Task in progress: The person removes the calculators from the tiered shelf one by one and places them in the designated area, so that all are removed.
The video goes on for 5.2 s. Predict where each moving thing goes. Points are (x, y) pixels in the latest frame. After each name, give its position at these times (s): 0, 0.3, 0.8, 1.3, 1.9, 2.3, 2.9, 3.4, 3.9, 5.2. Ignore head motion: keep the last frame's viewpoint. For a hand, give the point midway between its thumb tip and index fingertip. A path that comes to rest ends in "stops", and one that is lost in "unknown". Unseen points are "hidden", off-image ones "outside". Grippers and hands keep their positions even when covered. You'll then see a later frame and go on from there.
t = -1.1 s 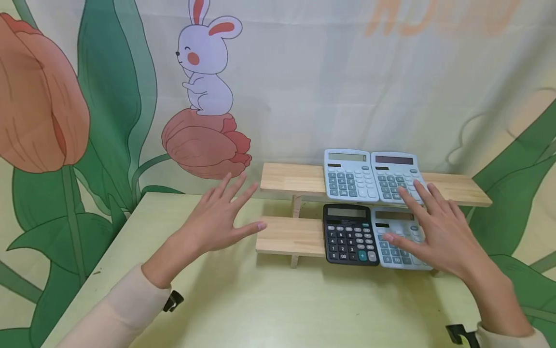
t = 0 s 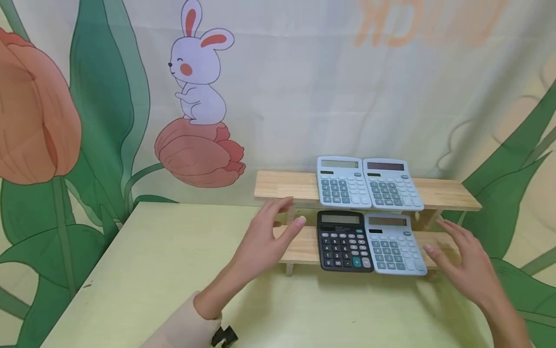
light blue calculator: (343, 183) (343, 183) (343, 183) (343, 183) (340, 187) (338, 190) (337, 192) (337, 193) (313, 197) (228, 199)
left hand: (298, 206) (310, 199) (319, 196) (319, 193) (321, 198) (320, 197) (325, 199) (322, 200) (298, 202) (217, 204)
right hand: (422, 227) (425, 230) (418, 237) stops

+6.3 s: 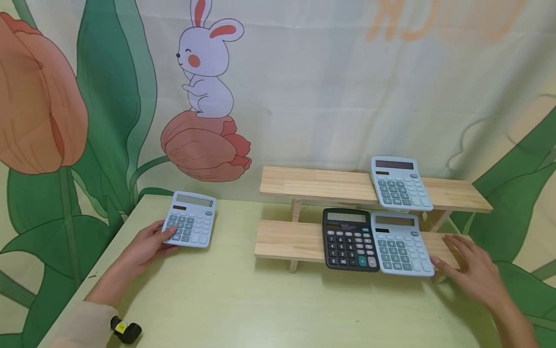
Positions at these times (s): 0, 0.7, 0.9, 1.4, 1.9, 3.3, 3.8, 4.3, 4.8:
light blue calculator: (401, 184) (401, 184) (401, 184) (401, 184) (401, 184) (401, 184) (400, 184) (396, 189) (392, 192)
left hand: (184, 219) (174, 223) (171, 224) (169, 226) (198, 200) (372, 205) (379, 201) (375, 206) (372, 201)

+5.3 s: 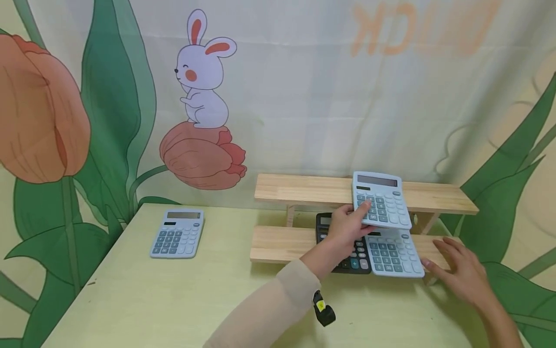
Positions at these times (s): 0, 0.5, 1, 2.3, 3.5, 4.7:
light blue calculator: (381, 200) (353, 196) (270, 190) (228, 230) (224, 232) (224, 234)
left hand: (361, 201) (332, 198) (259, 195) (220, 229) (211, 235) (296, 244)

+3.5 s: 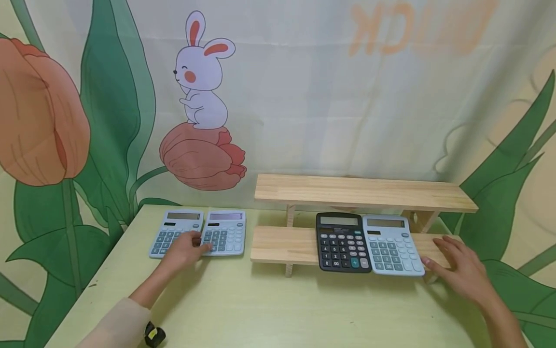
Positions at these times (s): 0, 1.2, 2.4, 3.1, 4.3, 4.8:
black calculator: (342, 243) (342, 243) (343, 242) (340, 249) (339, 250) (340, 256)
left hand: (211, 236) (296, 244) (323, 261) (321, 270) (321, 258) (324, 260)

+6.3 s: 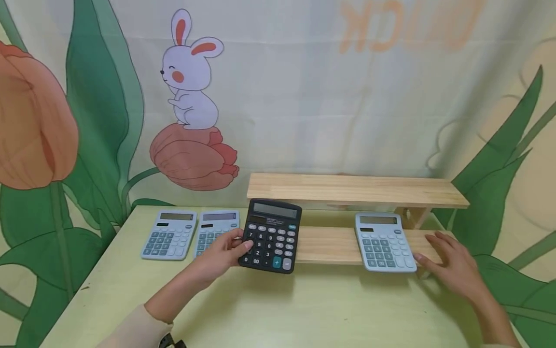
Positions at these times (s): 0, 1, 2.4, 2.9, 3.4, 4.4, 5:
black calculator: (270, 236) (164, 245) (154, 275) stops
left hand: (256, 234) (156, 244) (146, 273) (164, 249) (262, 231) (356, 261) (367, 258)

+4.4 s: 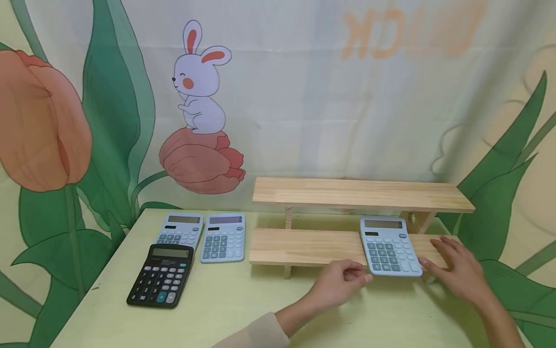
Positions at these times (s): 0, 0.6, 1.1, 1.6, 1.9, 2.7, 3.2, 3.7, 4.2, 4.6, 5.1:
light blue calculator: (390, 246) (390, 247) (382, 254) (380, 261) (380, 262) (349, 265) (268, 251) (220, 242) (219, 265) (219, 272) (216, 275)
left hand: (361, 265) (372, 261) (363, 271) (360, 269) (358, 261) (327, 260) (254, 245) (211, 241) (211, 260) (210, 267) (207, 263)

